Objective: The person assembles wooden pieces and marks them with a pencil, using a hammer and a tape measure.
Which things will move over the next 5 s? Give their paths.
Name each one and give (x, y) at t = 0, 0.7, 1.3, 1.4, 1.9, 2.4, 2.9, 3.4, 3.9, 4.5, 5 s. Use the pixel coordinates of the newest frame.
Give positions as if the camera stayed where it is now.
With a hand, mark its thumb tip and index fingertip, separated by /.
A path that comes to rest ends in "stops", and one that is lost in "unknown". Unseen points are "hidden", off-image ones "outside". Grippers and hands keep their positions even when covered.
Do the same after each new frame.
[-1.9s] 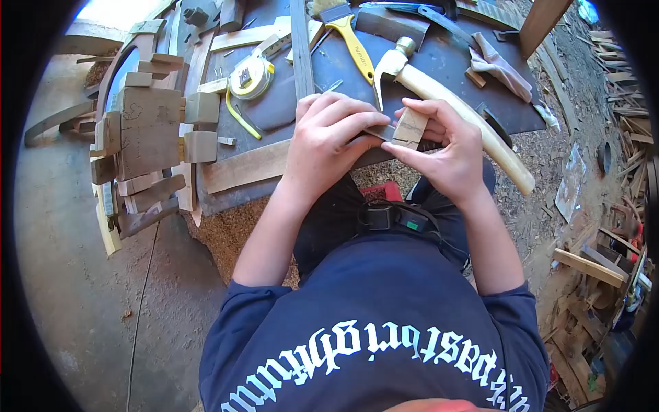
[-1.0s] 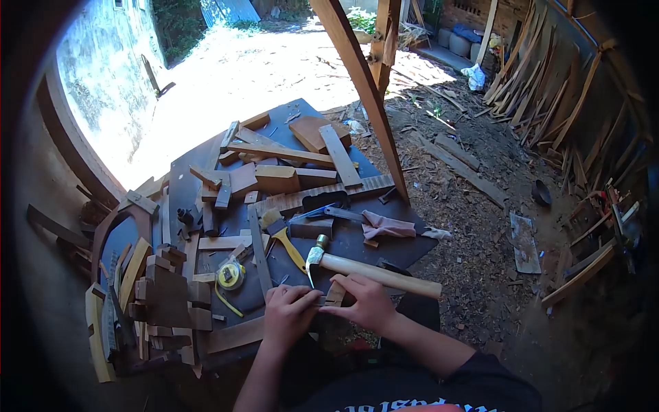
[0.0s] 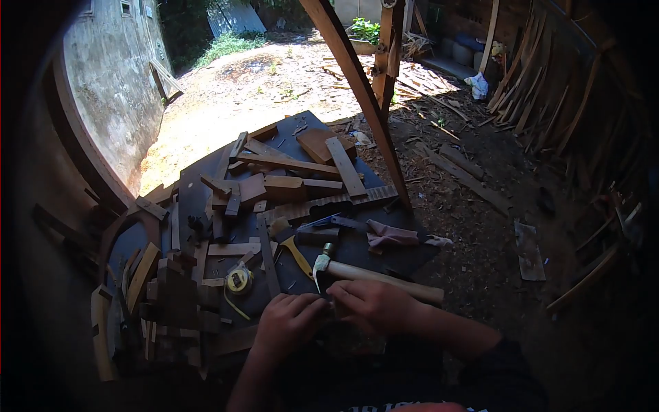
claw hammer with wooden handle: (369, 277) (369, 277) (369, 277) (369, 277) (369, 277) (369, 277) (337, 270) (352, 291) (381, 307) (419, 332) (499, 207)
dark weathered wooden bar: (325, 323) (326, 353) (324, 332) (323, 327) (320, 318) (304, 318) (292, 307) (293, 314) (317, 323) (320, 373) (262, 362)
short cracked brown wood block: (348, 318) (357, 347) (351, 308) (350, 299) (329, 297) (338, 263) (345, 234) stops
left hand: (327, 319)/(324, 303) (335, 368)/(335, 346) (331, 339)/(322, 325) (331, 334)/(322, 320) (327, 322)/(313, 314) (312, 321)/(301, 312) (299, 315)/(288, 301) (291, 319)/(277, 312) (314, 337)/(293, 331) (327, 388)/(310, 383) (273, 373)/(267, 371)
right hand: (343, 318)/(330, 291) (362, 364)/(336, 336) (340, 327)/(339, 295) (335, 319)/(339, 289) (324, 304)/(320, 287) (344, 260)/(346, 233) (336, 283)/(331, 265) (352, 292)/(340, 288) (374, 302)/(379, 300) (385, 338)/(392, 327) (476, 214)/(482, 217)

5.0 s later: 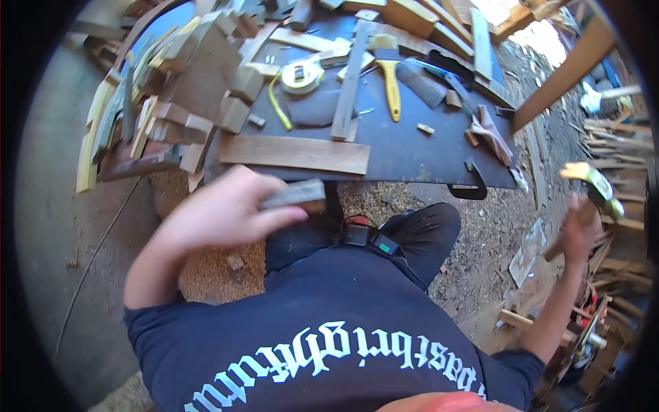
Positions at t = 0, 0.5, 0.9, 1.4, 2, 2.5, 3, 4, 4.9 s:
claw hammer with wooden handle: (584, 211) (514, 168) (493, 203) (455, 253) (465, 269) (439, 246) (494, 218) (487, 103) (493, 117)
dark weathered wooden bar: (290, 197) (361, 153) (361, 146) (422, 157) (417, 153) (417, 153) (417, 153) (417, 153) (418, 163)
pale narrow wood block: (359, 64) (359, 64) (359, 64) (359, 64) (359, 64) (359, 64) (359, 64) (413, 120) (441, 137)
long grey wooden strip: (351, 78) (351, 78) (351, 78) (351, 78) (351, 78) (351, 78) (329, 49) (379, 43) (379, 43)
left hand: (301, 219)/(287, 211) (373, 165)/(363, 152) (367, 156)/(365, 134) (418, 167)/(426, 150) (512, 317)/(536, 281) (457, 183)/(480, 172) (321, 70)/(319, 50) (393, 123)/(403, 104) (415, 176)/(419, 155)
right hand: (573, 198)/(573, 204) (489, 163)/(496, 175) (477, 203)/(482, 209) (446, 242)/(453, 246) (429, 236)/(433, 236) (432, 241)/(437, 240) (480, 219)/(487, 218) (484, 106)/(492, 104) (442, 163)/(454, 158)

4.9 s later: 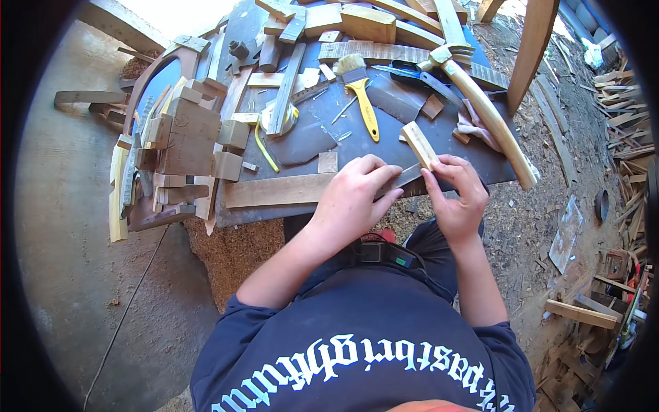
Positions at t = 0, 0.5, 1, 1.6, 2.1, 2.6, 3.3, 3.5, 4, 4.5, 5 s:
dark weathered wooden bar: (402, 178) (401, 187) (401, 188) (401, 189) (400, 188) (405, 186) (404, 189) (406, 188) (409, 184) (395, 188) (413, 123)
pale narrow wood block: (419, 145) (419, 148) (420, 149) (420, 149) (419, 149) (419, 149) (419, 149) (420, 149) (424, 154) (417, 162) (393, 164)
small metal nail: hidden hidden hidden hidden hidden (403, 178) (416, 172) (419, 170) hidden hidden hidden
left hand: (398, 193)/(398, 171) (393, 148)/(378, 128) (360, 124)/(368, 117) (312, 96)/(316, 93) (358, 130)/(363, 122) (393, 187)/(401, 177) (403, 178)/(399, 172) (411, 174)/(413, 167) (425, 157)/(435, 145) (419, 148)/(421, 142) (391, 137)/(392, 133)
right hand: (427, 173)/(437, 165) (426, 174)/(437, 166) (427, 173)/(438, 166) (427, 174)/(438, 166) (426, 173)/(438, 166) (430, 177)/(439, 165) (429, 177)/(439, 168) (429, 177)/(440, 170) (428, 176)/(440, 168) (424, 180)/(437, 161) (429, 137)/(440, 122)

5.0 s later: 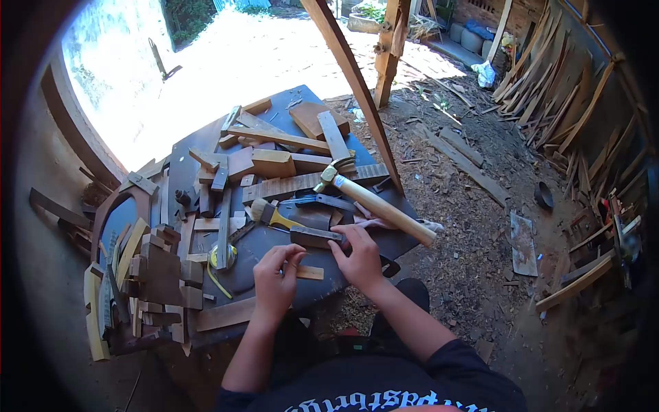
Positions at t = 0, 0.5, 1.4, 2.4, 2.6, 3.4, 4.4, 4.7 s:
pale narrow wood block: (306, 272) (315, 282) (322, 280) (323, 282) (317, 283) (308, 285) stops
left hand: (300, 254)/(299, 251) (308, 265)/(305, 261) (314, 282)/(311, 279) (324, 294)/(320, 279) (313, 295)/(311, 281) (302, 295)/(299, 287) (304, 290)/(296, 279) (311, 292)/(299, 275)
right hand: (331, 243)/(335, 229) (336, 275)/(336, 270) (330, 289)/(328, 275) (335, 282)/(334, 273) (332, 283)/(332, 276) (321, 283)/(322, 278) stops

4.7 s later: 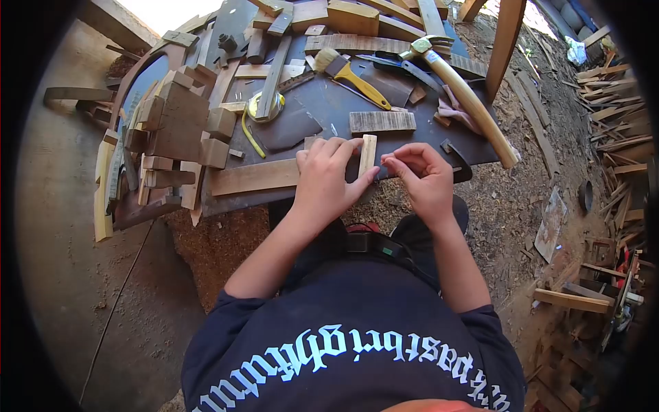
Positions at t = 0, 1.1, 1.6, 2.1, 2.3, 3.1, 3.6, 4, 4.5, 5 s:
left hand: (370, 169)/(360, 145) (368, 177)/(369, 156) (360, 184)/(357, 165) (367, 176)/(369, 155) (361, 167)/(363, 145) (351, 172)/(351, 152) (384, 162)/(391, 117) (383, 159)/(378, 107) (383, 157)/(382, 115) (384, 157)/(382, 124)

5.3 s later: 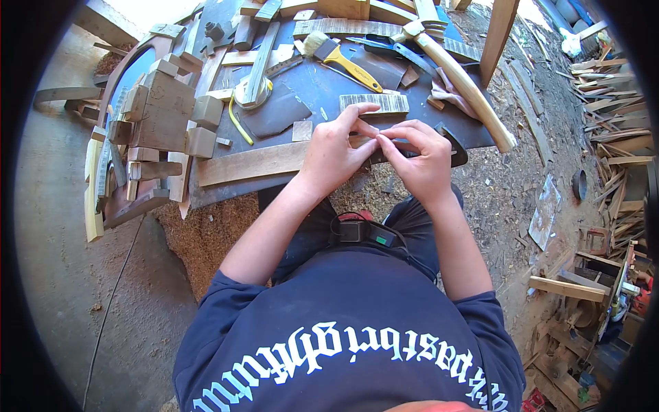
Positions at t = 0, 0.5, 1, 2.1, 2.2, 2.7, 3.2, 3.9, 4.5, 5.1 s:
claw hammer with wooden handle: (460, 77) (460, 77) (460, 77) (460, 77) (460, 77) (460, 77) (460, 77) (460, 77) (454, 69) (464, 101)
left hand: (379, 140)/(375, 108) (372, 140)/(376, 110) (371, 140)/(377, 111) (374, 140)/(380, 109) (374, 141)/(380, 110) (376, 140)/(377, 114) (374, 140)/(376, 115) (377, 141)/(371, 89) (379, 141)/(370, 98) (379, 140)/(371, 107)
right hand: (382, 139)/(384, 133) (384, 139)/(385, 132) (380, 138)/(386, 140) (382, 125)/(383, 136) (382, 127)/(382, 136) (379, 134)/(378, 133) (379, 132)/(378, 134) (381, 130)/(380, 135) (431, 53)/(437, 38) (443, 92)/(447, 84)

